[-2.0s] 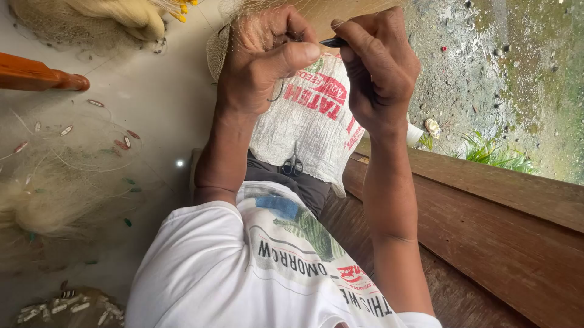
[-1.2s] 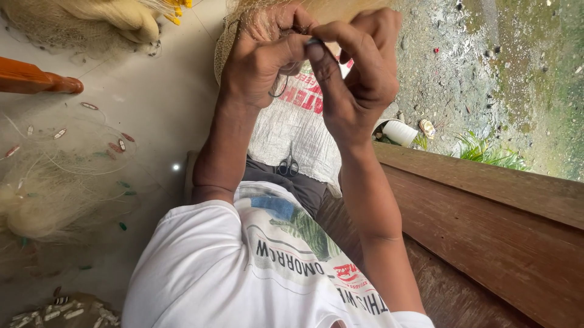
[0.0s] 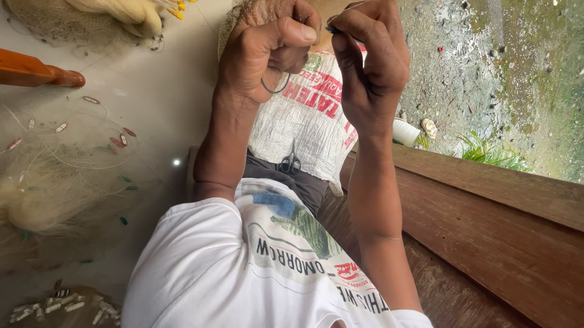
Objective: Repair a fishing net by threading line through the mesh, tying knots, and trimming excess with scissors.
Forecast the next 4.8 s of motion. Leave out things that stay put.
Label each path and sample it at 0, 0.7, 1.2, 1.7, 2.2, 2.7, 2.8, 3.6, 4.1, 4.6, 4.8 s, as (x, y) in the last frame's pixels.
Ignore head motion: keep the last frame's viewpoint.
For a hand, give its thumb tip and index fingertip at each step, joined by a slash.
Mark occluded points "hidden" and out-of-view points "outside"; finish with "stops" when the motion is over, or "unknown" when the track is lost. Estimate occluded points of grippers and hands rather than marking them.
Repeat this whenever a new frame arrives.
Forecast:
black netting needle: (336, 31) (343, 36) (342, 34) (323, 15) (454, 107) (364, 66) (370, 72) (377, 96) (349, 148) (316, 166) (313, 169)
fine golden fishing net: (287, 9) (283, 13) (278, 16) (257, 19) (323, 22) (318, 23) (321, 24) (318, 31) (315, 31) (326, 39) (326, 37)
left hand: (308, 33)/(307, 38) (310, 39)/(311, 40) (308, 37)/(310, 38) (314, 33)/(297, 38) (311, 33)/(301, 35) (306, 28)/(300, 29) (307, 29)/(301, 30) (302, 35)/(296, 37) (302, 45)/(293, 54) (316, 76)/(310, 81) (312, 76)/(306, 82)
right hand: (339, 32)/(333, 25) (337, 37)/(352, 32) (335, 35)/(355, 31) (322, 36)/(327, 21) (459, 108)/(457, 98) (344, 50)/(344, 54) (351, 60)/(352, 64) (359, 84)/(360, 85) (345, 138)/(332, 137) (316, 151)/(303, 149) (313, 153)/(301, 152)

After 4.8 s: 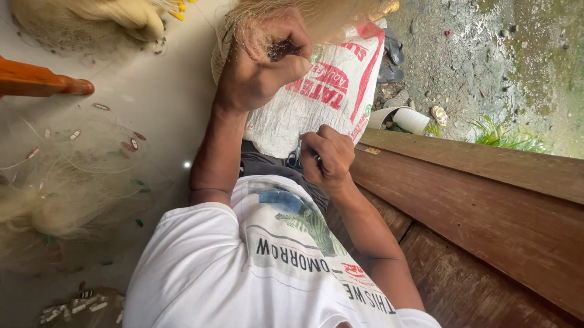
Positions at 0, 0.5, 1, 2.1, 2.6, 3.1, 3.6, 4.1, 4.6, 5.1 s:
black netting needle: (317, 158) (353, 133) (390, 103) (347, 125) (354, 132) (338, 74) (304, 94) (314, 91) (311, 67) (252, 32)
fine golden fishing net: (319, 18) (334, 26) (313, 35) (320, 48) (343, 43) (369, 39) (344, 50) (361, 41) (360, 14) (339, 14)
left hand: (307, 61)/(302, 67) (309, 34)/(319, 36) (276, 11)/(298, 17) (281, 23)/(295, 19) (309, 32)/(320, 32) (324, 57)/(298, 47) (302, 49)/(271, 32) (314, 55)/(280, 26) (299, 22)/(272, 27) outside
right hand: (316, 142)/(303, 141) (337, 122)/(331, 120) (397, 105)/(392, 88) (341, 133)/(341, 117) (354, 129)/(345, 123) (337, 79)/(344, 71) (351, 81)/(351, 75) (300, 151)/(309, 148) (307, 159)/(311, 155) (303, 164)/(310, 155)

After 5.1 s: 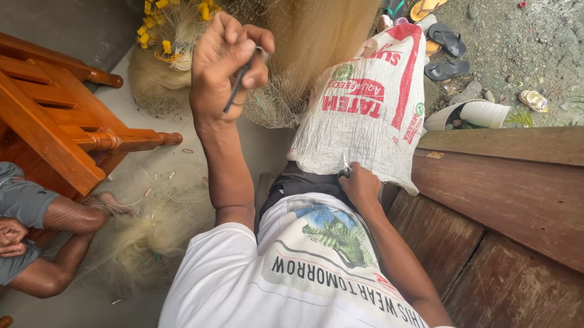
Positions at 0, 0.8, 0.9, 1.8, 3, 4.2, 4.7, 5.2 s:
black netting needle: (239, 80) (245, 70) (248, 75) (255, 77) (247, 103) (244, 96) stops
black-handled scissors: (346, 169) (356, 169) (361, 165) (369, 70) (320, 69) (310, 76) stops
fine golden fishing net: (306, 47) (319, 43) (321, 47) (315, 58) (296, 51) (319, 43) (315, 47) (318, 49)
left hand: (252, 43)/(231, 42) (267, 11)/(268, 14) (269, 20)/(272, 22) (265, 17)/(286, 31) (266, 37)/(269, 38) (270, 47)/(277, 47) (269, 50)/(277, 51) (270, 51)/(278, 52)
right hand: (345, 179)/(353, 169) (358, 181)/(356, 162) (356, 182)/(359, 153) (376, 79)/(378, 51) (345, 76)/(304, 77) (333, 82)/(294, 80) (327, 86)/(290, 83) (329, 88)/(293, 84)

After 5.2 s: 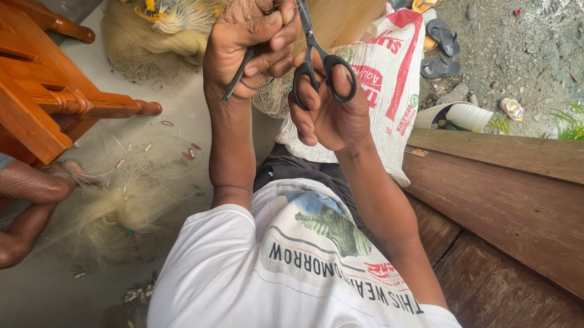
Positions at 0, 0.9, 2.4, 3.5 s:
black netting needle: (240, 71) (279, 88) (393, 116) (373, 15)
black-handled scissors: (316, 56) (346, 138) (333, 139) (333, 139)
fine golden fishing net: (333, 22) (330, 29) (345, 29) (308, 32)
left hand: (279, 16)/(287, 19) (304, 8)/outside (313, 25)/(320, 29) (293, 21)/(306, 15)
right hand: (339, 70)/(297, 60) (344, 143)/(350, 139) (374, 125)/(379, 119) (322, 14)/(325, 16)

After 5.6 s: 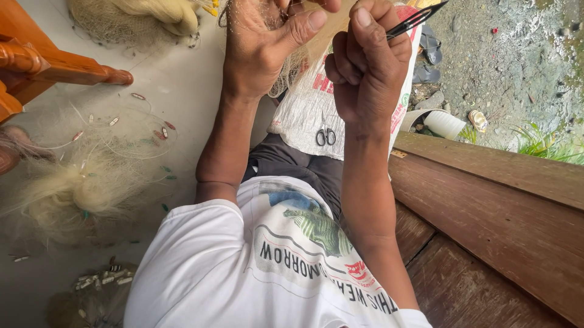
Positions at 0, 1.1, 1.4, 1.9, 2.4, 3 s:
black netting needle: (407, 24) (362, 119) (386, 141) (349, 64) (355, 32) (356, 25)
fine golden fishing net: (306, 50) (320, 29) (320, 32) (314, 38) (315, 35) (321, 43)
left hand: (328, 9)/(326, 2) outside/(286, 13) (312, 3)/(281, 21) (302, 14)/(284, 18) (301, 4)/(279, 12) (314, 11)/(294, 22)
right hand: (360, 14)/(359, 28) (353, 121)/(350, 121) (386, 140)/(377, 142) (380, 105)/(375, 46) (349, 33)/(347, 12) (356, 36)/(361, 4)

